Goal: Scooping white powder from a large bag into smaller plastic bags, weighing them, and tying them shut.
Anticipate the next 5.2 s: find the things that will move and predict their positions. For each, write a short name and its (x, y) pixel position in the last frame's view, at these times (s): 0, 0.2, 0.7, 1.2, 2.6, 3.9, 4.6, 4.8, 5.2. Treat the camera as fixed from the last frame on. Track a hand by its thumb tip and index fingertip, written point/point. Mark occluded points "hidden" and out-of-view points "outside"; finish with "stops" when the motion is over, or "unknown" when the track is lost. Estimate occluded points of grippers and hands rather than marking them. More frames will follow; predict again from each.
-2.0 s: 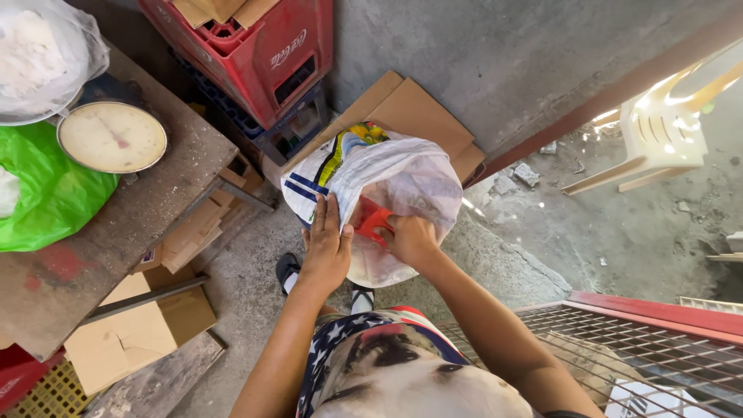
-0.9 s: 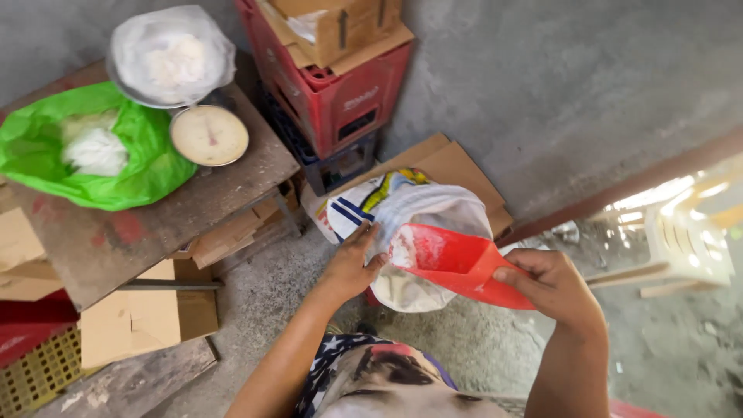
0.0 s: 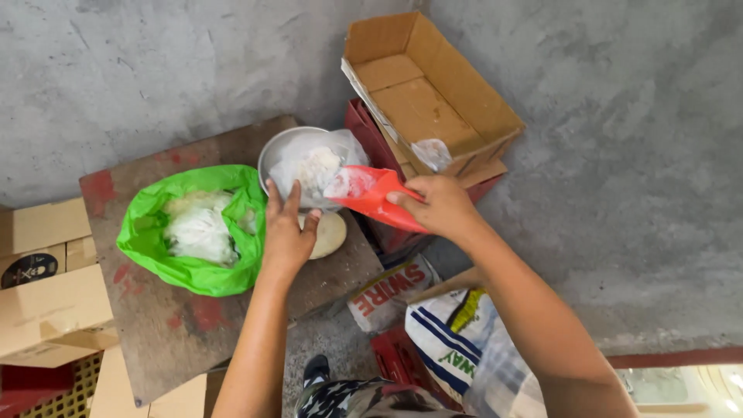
red plastic scoop: (376, 195) (358, 168) (353, 169) (442, 227) (511, 371) (510, 379) (516, 376) (505, 382) (503, 380)
left hand: (317, 213)/(294, 181) (314, 212)/(293, 186) (317, 216)/(294, 185) (408, 276)/(389, 232) (481, 378)/(469, 341) (484, 384)/(470, 345) (478, 378)/(463, 341) stops
right hand: (392, 197)/(408, 197) (357, 190)/(373, 183) (366, 186)/(385, 179) (470, 241)/(470, 244) (514, 380)/(524, 386) (516, 390)/(525, 389) (515, 387)/(530, 389) (510, 392)/(521, 390) (505, 386)/(515, 386)

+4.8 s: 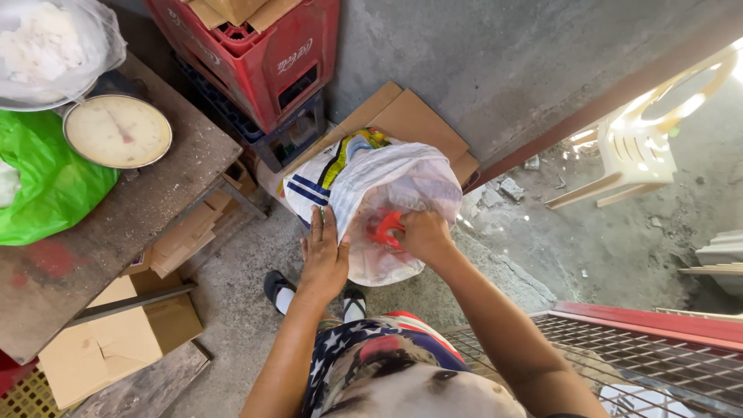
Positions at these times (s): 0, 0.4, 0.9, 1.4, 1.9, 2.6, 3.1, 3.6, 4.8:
red plastic scoop: (387, 229) (383, 228) (382, 221) (364, 224) (400, 232) (339, 193) (91, 75) (19, 29) (437, 209)
left hand: (346, 235)/(325, 207) (341, 235)/(320, 207) (345, 236)/(323, 209) (345, 238)/(322, 211) (345, 242)/(322, 212) (243, 220)/(224, 189) (26, 131)/outside (34, 119)/(7, 99) (347, 229)/(323, 188)
right hand: (392, 235)/(405, 230) (383, 232)/(398, 228) (392, 230)/(404, 228) (367, 232)/(380, 232) (417, 239)/(429, 237) (379, 194)/(382, 190) (106, 66)/(143, 66) (44, 61)/(58, 49) (484, 213)/(480, 223)

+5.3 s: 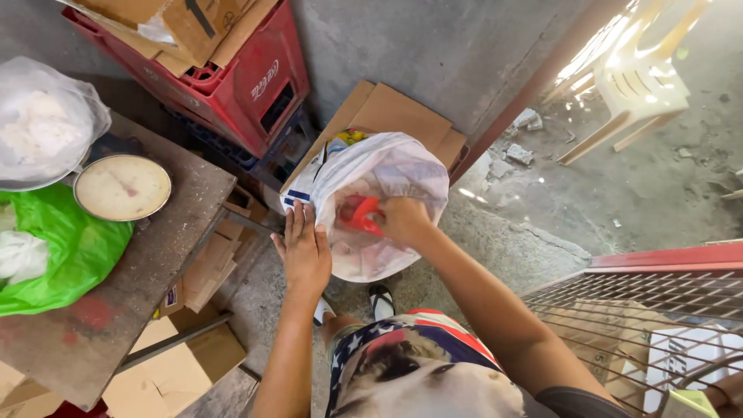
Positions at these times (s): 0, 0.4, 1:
red plastic scoop: (362, 215) (384, 215) (363, 216)
right hand: (371, 218)/(383, 214) (390, 217)/(402, 212) (372, 222)/(385, 223)

